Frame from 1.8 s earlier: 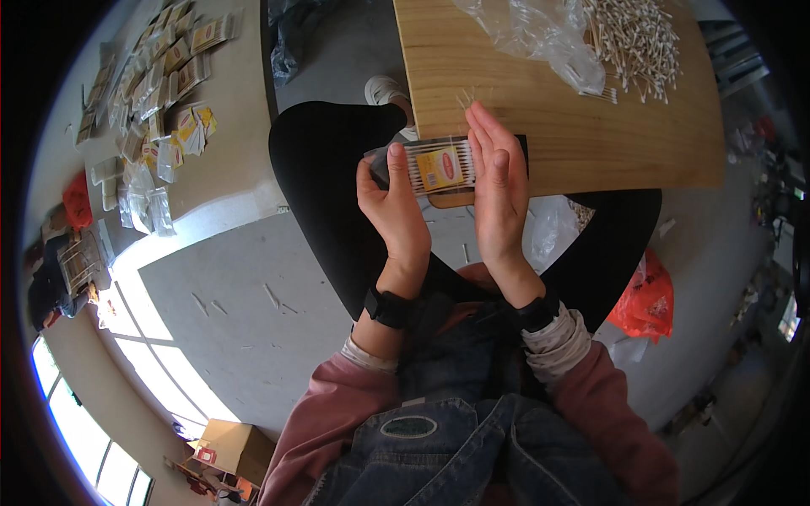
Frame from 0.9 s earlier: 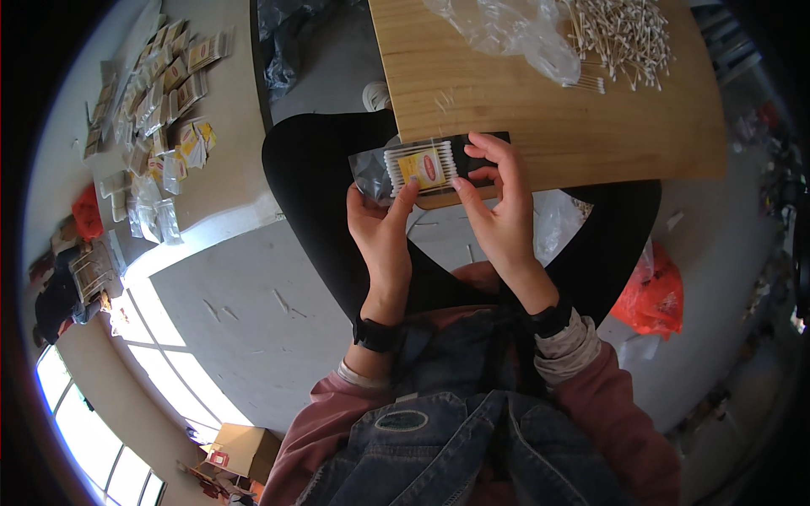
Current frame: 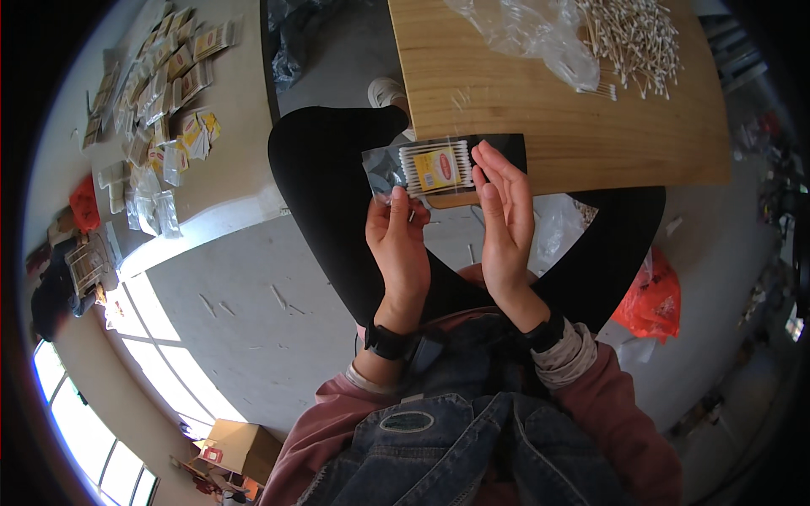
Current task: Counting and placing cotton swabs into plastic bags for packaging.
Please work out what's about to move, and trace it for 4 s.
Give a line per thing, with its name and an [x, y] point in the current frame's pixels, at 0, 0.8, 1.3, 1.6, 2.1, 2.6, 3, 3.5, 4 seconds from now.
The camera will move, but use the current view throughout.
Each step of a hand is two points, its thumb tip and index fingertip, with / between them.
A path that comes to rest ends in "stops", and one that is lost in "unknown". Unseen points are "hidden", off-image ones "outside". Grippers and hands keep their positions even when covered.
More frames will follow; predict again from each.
small bunch of cotton swabs: [599, 91] [599, 91] [601, 89] [586, 85] [592, 100] [568, 107] [568, 101] [575, 96] [578, 126]
left hand: [391, 187]/[403, 192] [489, 209]/[440, 140] [530, 204]/[541, 134] [572, 79]/[578, 53] [561, 51]/[558, 36] [551, 110]/[559, 86] [559, 114]/[571, 92] [542, 110]/[549, 104] [547, 134]/[556, 126]
right hand: [491, 184]/[485, 151] [587, 159]/[588, 130] [610, 98]/[610, 77] [582, 99]/[588, 76] [601, 115]/[601, 104] [582, 125]/[579, 100] [578, 109]/[566, 75] [595, 90]/[590, 82] [597, 42]/[603, 40]

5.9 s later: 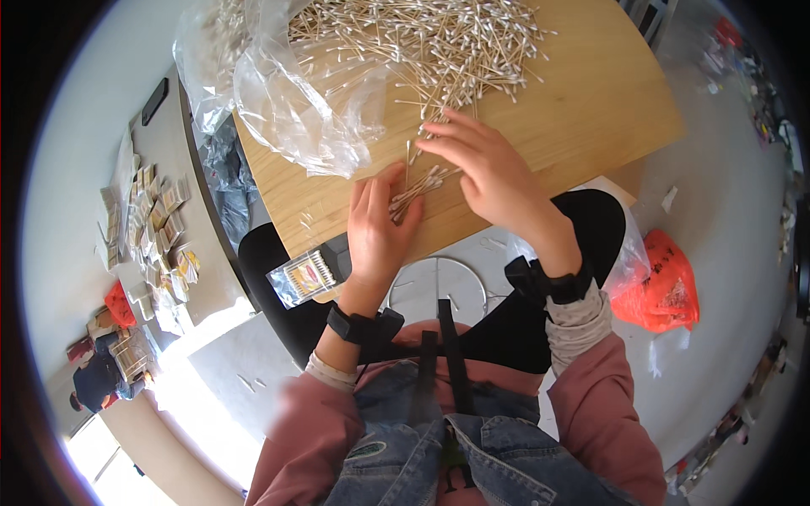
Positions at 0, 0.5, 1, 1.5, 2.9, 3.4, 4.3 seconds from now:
small bunch of cotton swabs: [415, 190] [421, 195] [407, 169] [416, 164] [409, 164] [402, 172] [404, 173]
left hand: [413, 200]/[402, 173] [394, 216]/[396, 208] [402, 185]/[400, 160] [394, 188]/[392, 178] [456, 196]/[392, 138] [374, 217]/[361, 202] [367, 219]/[354, 218]
right hand: [477, 167]/[443, 139] [444, 128]/[435, 123] [449, 152]/[413, 130] [445, 143]/[440, 142] [469, 152]/[459, 135] [450, 151]/[443, 145] [457, 150]/[439, 128]

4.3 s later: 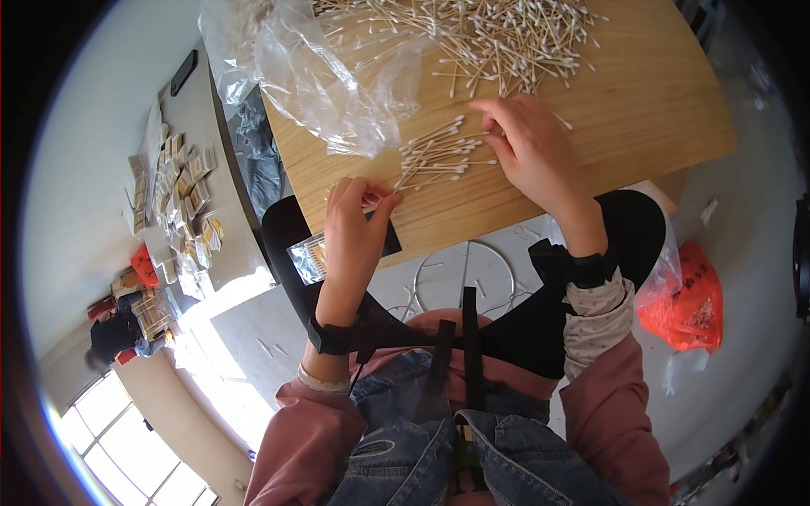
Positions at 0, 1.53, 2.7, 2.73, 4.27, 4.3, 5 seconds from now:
left hand: [397, 199]/[383, 197] [408, 178]/[396, 172] [488, 185]/[444, 120] [489, 180]/[441, 114] [360, 137]/[371, 104] [358, 134]/[371, 101] [383, 168]/[382, 124]
right hand: [496, 135]/[478, 110] [468, 184]/[464, 177] [508, 134]/[510, 124] [509, 133]/[511, 124] [473, 96]/[451, 85] [474, 95]/[451, 84] [534, 107]/[488, 88]

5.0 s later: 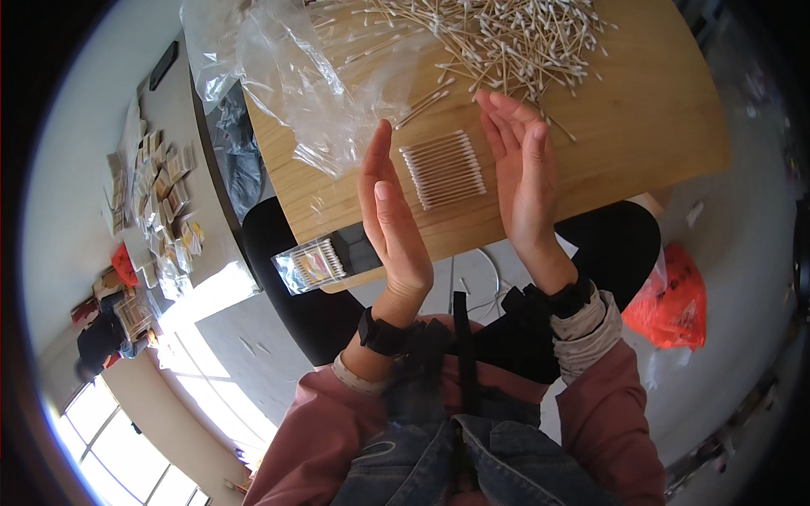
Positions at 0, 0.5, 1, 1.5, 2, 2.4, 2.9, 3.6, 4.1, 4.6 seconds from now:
left hand: [378, 180]/[375, 128] [488, 215]/[428, 140] unknown
right hand: [542, 120]/[491, 94] [516, 174]/[505, 182] [509, 177]/[497, 187] [506, 171]/[494, 183] [504, 161]/[491, 173] [507, 157]/[490, 165] [499, 144]/[486, 155] [497, 139]/[481, 149] [494, 135]/[481, 145] [496, 126]/[485, 134]

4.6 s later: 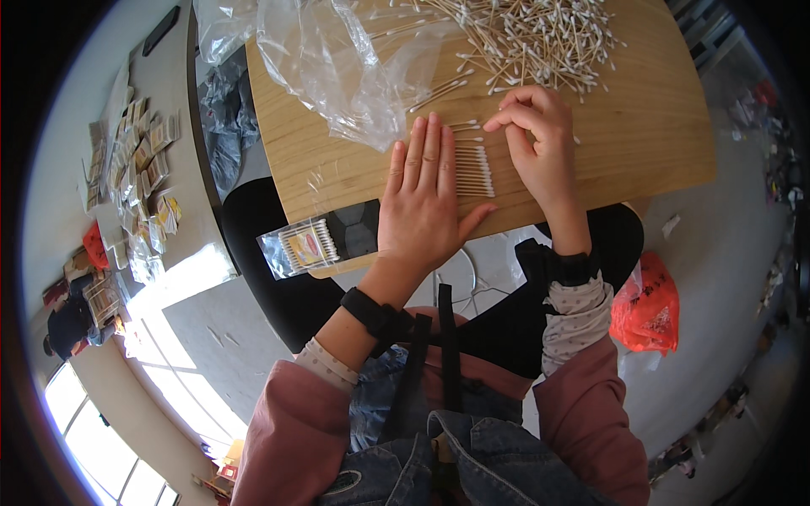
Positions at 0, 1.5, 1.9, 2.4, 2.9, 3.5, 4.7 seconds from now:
single wooden cotton swab: [464, 128] [633, 211] hidden hidden hidden hidden hidden
right hand: [505, 121]/[495, 127] [643, 241]/[652, 239] [610, 246]/[615, 237] [496, 175]/[503, 179] [492, 170]/[496, 169] [650, 306]/[655, 304] [515, 188]/[500, 188]

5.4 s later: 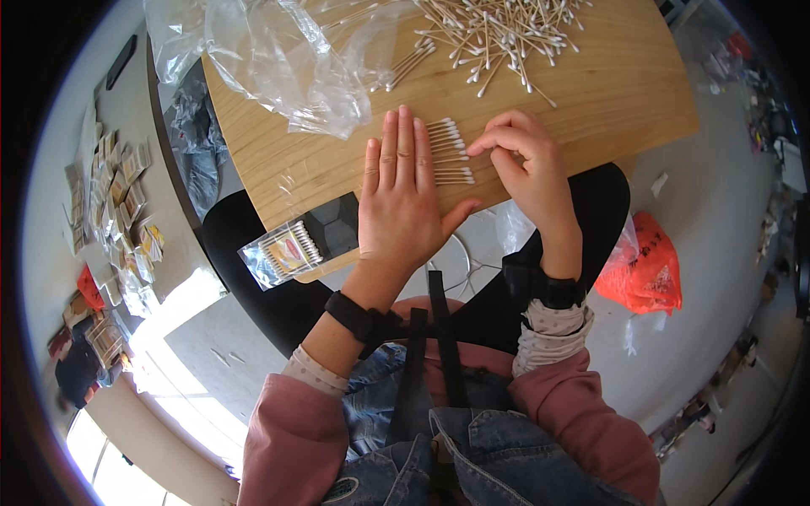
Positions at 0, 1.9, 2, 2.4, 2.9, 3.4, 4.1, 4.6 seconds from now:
single wooden cotton swab: [543, 95] [543, 95] [543, 95] [543, 95] [543, 95] [543, 95] [565, 127] [421, 132]
right hand: [495, 148]/[475, 149] [483, 141]/[476, 127] [482, 142]/[475, 128] [472, 147]/[475, 144] [464, 141]/[469, 138] [662, 271]/[665, 268] [576, 152]/[581, 144] [467, 123]/[462, 114]

